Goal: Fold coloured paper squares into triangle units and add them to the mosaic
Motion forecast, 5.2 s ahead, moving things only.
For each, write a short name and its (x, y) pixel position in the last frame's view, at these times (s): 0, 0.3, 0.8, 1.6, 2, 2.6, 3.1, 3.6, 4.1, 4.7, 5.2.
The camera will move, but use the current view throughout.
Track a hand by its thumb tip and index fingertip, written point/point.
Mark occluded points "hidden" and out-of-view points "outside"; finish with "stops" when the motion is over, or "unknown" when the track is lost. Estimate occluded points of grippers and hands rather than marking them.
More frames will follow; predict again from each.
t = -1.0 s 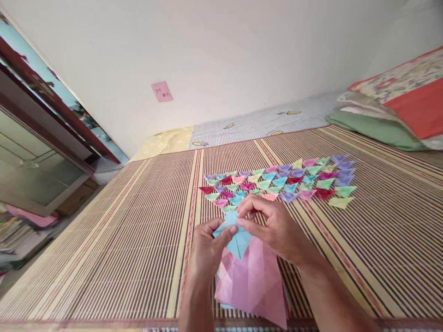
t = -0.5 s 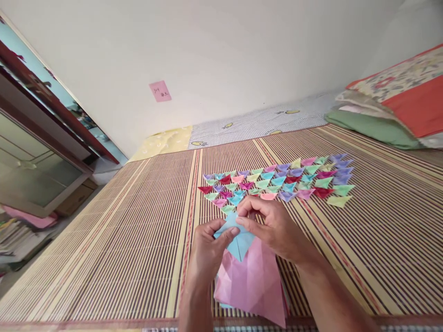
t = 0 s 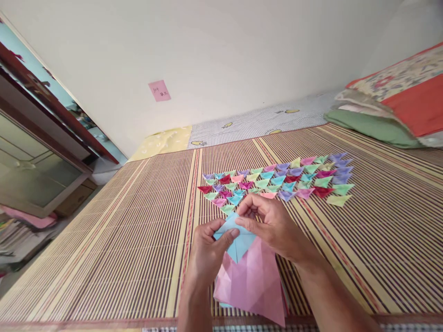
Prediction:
left hand: (242, 229)/(234, 241) (238, 226)/(233, 239) (238, 227)/(232, 234) (241, 227)/(234, 235) (240, 226)/(234, 234) (240, 227)/(233, 240) (240, 229)/(235, 238) (241, 229)/(236, 239) (240, 228)/(231, 240) (231, 221)/(222, 230) (233, 220)/(221, 231)
right hand: (235, 218)/(238, 217) (235, 221)/(241, 227) (235, 219)/(241, 218) (236, 219)/(233, 216) (235, 217)/(241, 223) (235, 216)/(240, 220) (233, 219)/(238, 216) (234, 217)/(240, 224) (234, 215)/(242, 225) (235, 212)/(241, 221) (234, 211)/(242, 220)

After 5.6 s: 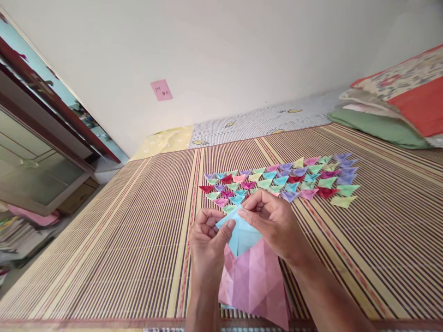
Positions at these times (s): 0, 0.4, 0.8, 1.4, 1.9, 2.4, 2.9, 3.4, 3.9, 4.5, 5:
light blue folded origami paper: (239, 231) (239, 230) (238, 239) (228, 228) (231, 230) (235, 229) (241, 226) (237, 231) (243, 243) (238, 230) (222, 214)
left hand: (234, 217)/(222, 219) (239, 223)/(231, 213) (246, 229)/(238, 237) (229, 219)/(226, 226) (234, 223)/(231, 232) (239, 222)/(234, 232) (226, 217)/(229, 230) (246, 231)/(238, 233) (252, 236)/(247, 241) (242, 229)/(238, 228) (221, 213)/(217, 213)
right hand: (239, 209)/(247, 213) (241, 211)/(247, 212) (236, 221)/(237, 215) (234, 217)/(240, 227) (229, 228)/(243, 236) (236, 210)/(238, 220) (239, 206)/(244, 217) (234, 213)/(243, 223) (233, 217)/(243, 231) (236, 218)/(246, 226) (251, 197)/(247, 194)

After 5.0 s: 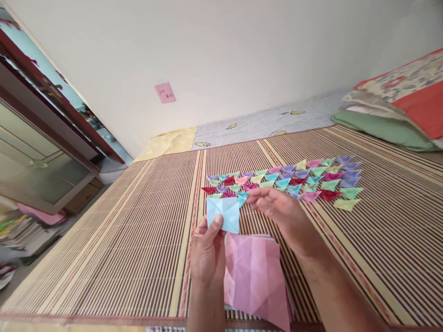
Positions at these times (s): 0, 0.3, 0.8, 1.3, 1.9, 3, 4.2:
light blue folded origami paper: (224, 215) (225, 212) (239, 218) (241, 220) (234, 221) (228, 217) (219, 213)
left hand: (223, 214)/(219, 214) (224, 214)/(221, 208) (246, 225)/(245, 221) (241, 225)/(234, 219) (240, 223)/(234, 221) (233, 220)/(227, 221) (224, 218)/(219, 220)
right hand: (252, 198)/(248, 196) (227, 219)/(232, 222) (242, 219)/(253, 227) (243, 220)/(253, 228) (240, 217)/(249, 227) (236, 216)/(245, 229) (231, 212)/(234, 222)

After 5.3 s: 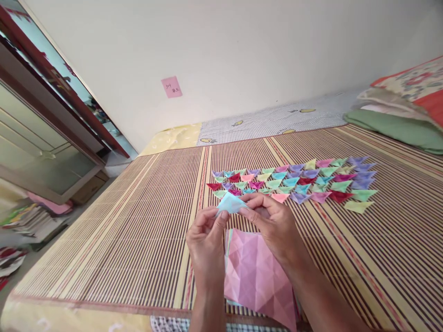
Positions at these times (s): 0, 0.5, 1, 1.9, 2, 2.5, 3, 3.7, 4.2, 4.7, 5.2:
light blue folded origami paper: (230, 204) (228, 208) (231, 213) (230, 214) (231, 214) (232, 213) (231, 214) (231, 216) (242, 216) (232, 218) (232, 215)
left hand: (227, 211)/(221, 209) (230, 212)/(228, 213) (236, 214)/(236, 221) (237, 214)/(232, 223) (238, 214)/(232, 225) (237, 214)/(228, 225) (236, 214)/(226, 225) (238, 214)/(220, 211) (235, 210)/(234, 207) (240, 219)/(237, 226) (239, 217)/(238, 219)
right hand: (240, 207)/(245, 212) (237, 211)/(242, 215) (236, 211)/(238, 219) (239, 209)/(243, 223) (240, 209)/(244, 224) (242, 209)/(248, 224) (241, 209)/(248, 225) (237, 210)/(238, 223) (244, 207)/(245, 220) (236, 216)/(239, 220) (239, 211)/(245, 220)

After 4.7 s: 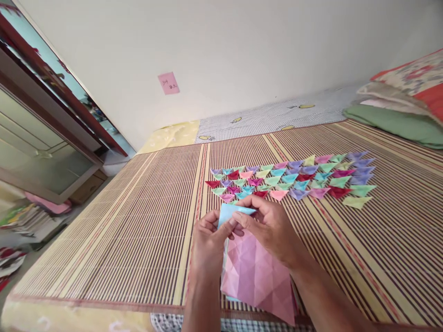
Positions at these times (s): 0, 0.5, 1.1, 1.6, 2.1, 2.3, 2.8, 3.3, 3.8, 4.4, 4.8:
light blue folded origami paper: (230, 215) (230, 212) (232, 212) (231, 219) (243, 219) (246, 220) (247, 217) (232, 212) (228, 211) (235, 212) (238, 213)
left hand: (239, 216)/(236, 223) (237, 214)/(236, 216) (238, 212)/(238, 213) (224, 208)/(222, 218) (236, 213)/(236, 226) (239, 214)/(240, 228) (238, 211)/(239, 224) (224, 210)/(222, 221) (224, 210)/(220, 215) (224, 208)/(223, 225) (226, 207)/(229, 221)
right hand: (234, 213)/(237, 217) (237, 208)/(243, 218) (235, 210)/(241, 216) (233, 217)/(241, 228) (244, 206)/(263, 223) (245, 205)/(256, 218) (239, 209)/(248, 221) (235, 221)/(250, 232) (241, 211)/(249, 222) (241, 211)/(243, 218) (239, 214)/(239, 216)

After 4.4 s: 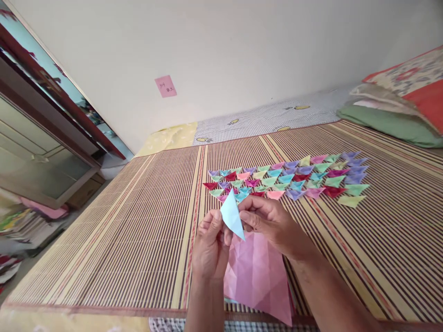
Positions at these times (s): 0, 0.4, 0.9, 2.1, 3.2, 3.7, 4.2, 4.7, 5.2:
light blue folded origami paper: (231, 214) (234, 214) (239, 221) (231, 217) (235, 220) (235, 221) (235, 222) (231, 219) (230, 215)
left hand: (221, 210)/(220, 227) (222, 209)/(226, 223) (231, 208)/(242, 221) (225, 210)/(231, 208) (229, 211)/(229, 205) (230, 211)/(233, 209) (232, 212)/(232, 211) (225, 211)/(224, 213) (224, 211)/(223, 219)
right hand: (237, 213)/(239, 220) (235, 216)/(235, 218) (240, 213)/(224, 215) (235, 208)/(233, 213) (238, 207)/(234, 212) (235, 208)/(230, 213) (235, 210)/(229, 213) (232, 209)/(232, 219) (230, 214)/(238, 226)

